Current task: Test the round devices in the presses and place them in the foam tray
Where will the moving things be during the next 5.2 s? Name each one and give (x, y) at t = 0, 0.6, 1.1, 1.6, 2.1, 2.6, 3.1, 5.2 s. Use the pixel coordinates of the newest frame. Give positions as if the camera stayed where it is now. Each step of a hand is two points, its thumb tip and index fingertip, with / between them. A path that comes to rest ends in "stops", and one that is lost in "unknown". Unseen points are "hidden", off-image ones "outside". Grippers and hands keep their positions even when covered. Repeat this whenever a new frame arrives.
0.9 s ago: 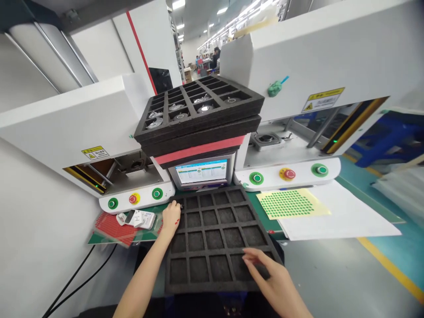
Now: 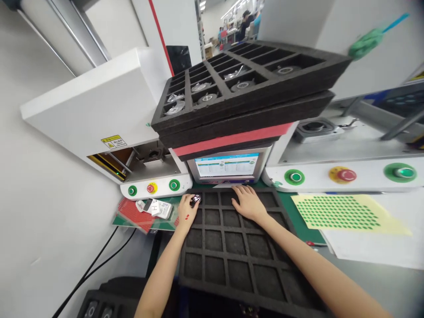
round black watch device: (154, 153) (154, 153) (154, 153) (155, 164) (156, 176) (221, 286) outside hidden
left hand: (197, 202)/(195, 198) (199, 200)/(193, 198) (166, 172)/(163, 170) unknown
right hand: (229, 198)/(229, 189) (230, 197)/(231, 190) (229, 197)/(231, 190) (233, 195)/(231, 188) (229, 195)/(231, 189) (236, 234)/(230, 236) (288, 317)/outside outside/(330, 312)

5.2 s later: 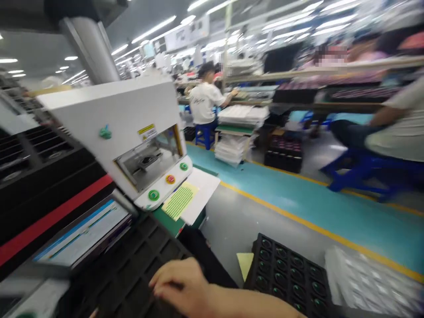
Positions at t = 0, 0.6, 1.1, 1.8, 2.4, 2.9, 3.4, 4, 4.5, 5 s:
round black watch device: hidden (130, 282) (136, 284) hidden hidden (120, 313) stops
round black watch device: (148, 161) (148, 161) (148, 161) (148, 161) (147, 159) (139, 239) outside outside outside outside
right hand: (152, 304)/(157, 304) outside outside (146, 163)/(147, 160) (141, 160)/(142, 158) (145, 232)/(136, 230) outside outside outside outside

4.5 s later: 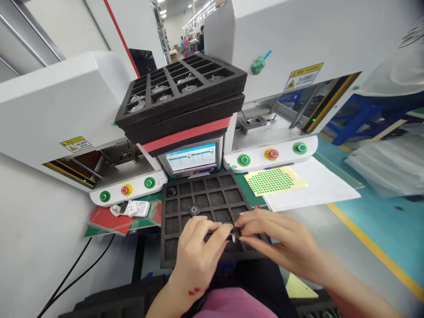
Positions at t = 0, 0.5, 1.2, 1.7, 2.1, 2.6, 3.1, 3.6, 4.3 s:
round black watch device: (235, 233) (232, 238) (205, 218) (209, 217) (207, 219) (197, 237) (184, 235) (161, 247) (131, 284)
left hand: (222, 232)/(231, 227) (219, 236)/(229, 230) (203, 221)/(206, 212) (206, 220)/(209, 212) (204, 223)/(207, 215) (197, 233)/(198, 236) (182, 231)/(185, 231) (157, 243)/(163, 243) (124, 281)/(136, 277)
right hand: (245, 232)/(243, 238) (243, 236)/(242, 245) (243, 232)/(238, 238) (206, 260)/(210, 268) (202, 269)/(214, 253) (242, 233)/(249, 239) (215, 238)/(220, 239) (171, 235)/(172, 240) (132, 234)/(136, 229)

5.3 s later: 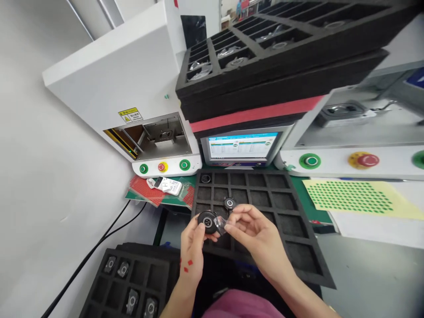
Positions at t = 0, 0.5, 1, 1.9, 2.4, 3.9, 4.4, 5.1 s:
round black watch device: (207, 222) (225, 220) (228, 220) (227, 220) (219, 190) (176, 189) (132, 205) (203, 224)
clear protective film: (221, 224) (239, 231) (239, 228) (229, 223) (221, 190) (178, 188) (132, 204) (211, 225)
left hand: (206, 220)/(212, 215) (232, 219)/(229, 217) (222, 216)/(236, 217) (230, 220)/(231, 214) (221, 189)/(220, 191) (175, 187)/(176, 187) (129, 197)/(131, 197) (195, 235)/(206, 231)
right hand: (223, 225)/(233, 215) (249, 227)/(258, 220) (246, 227)/(256, 222) (234, 224)/(246, 214) (285, 214)/(283, 213) (313, 251)/(318, 248) unknown

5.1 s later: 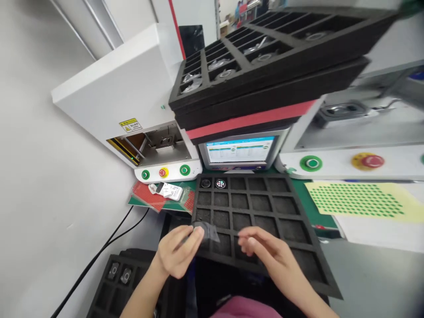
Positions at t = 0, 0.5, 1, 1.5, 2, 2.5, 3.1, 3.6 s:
round black watch device: (199, 231) (210, 230) (250, 237) (249, 236) (254, 241) (250, 244) (247, 237) (265, 240)
clear protective film: (207, 231) (253, 249) (264, 251) (279, 232) (259, 236) (252, 236) (248, 232) (272, 236)
left hand: (192, 241)/(201, 237) (211, 233)/(219, 230) (250, 226)/(254, 231) (263, 229)/(264, 233) (256, 229)/(271, 233) (245, 227)/(270, 238) (245, 229)/(248, 231) (269, 240)/(265, 228)
right hand: (243, 238)/(239, 239) (265, 258)/(270, 270) (276, 249)/(286, 260) (296, 250)/(289, 252) (293, 278)/(263, 259) (286, 276)/(259, 258) (274, 259)/(249, 244) (274, 243)/(265, 236)

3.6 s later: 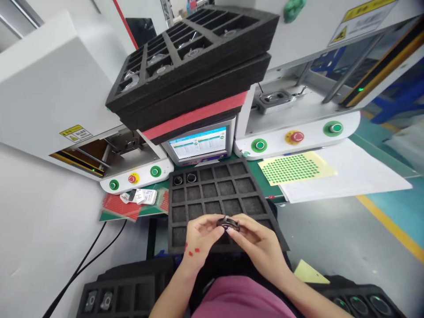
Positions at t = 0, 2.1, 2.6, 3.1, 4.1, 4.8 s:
round black watch device: (229, 224) (214, 177) stops
clear protective film: (107, 300) (107, 300) (114, 306) (114, 304) (151, 270) (160, 253)
left hand: (226, 226)/(225, 215) outside/(144, 310) (113, 307)/(110, 314) (112, 302)/(112, 310) (150, 275)/(157, 283) (162, 258)/(162, 259)
right hand: (229, 228)/(223, 223) (223, 279)/(221, 265) unknown

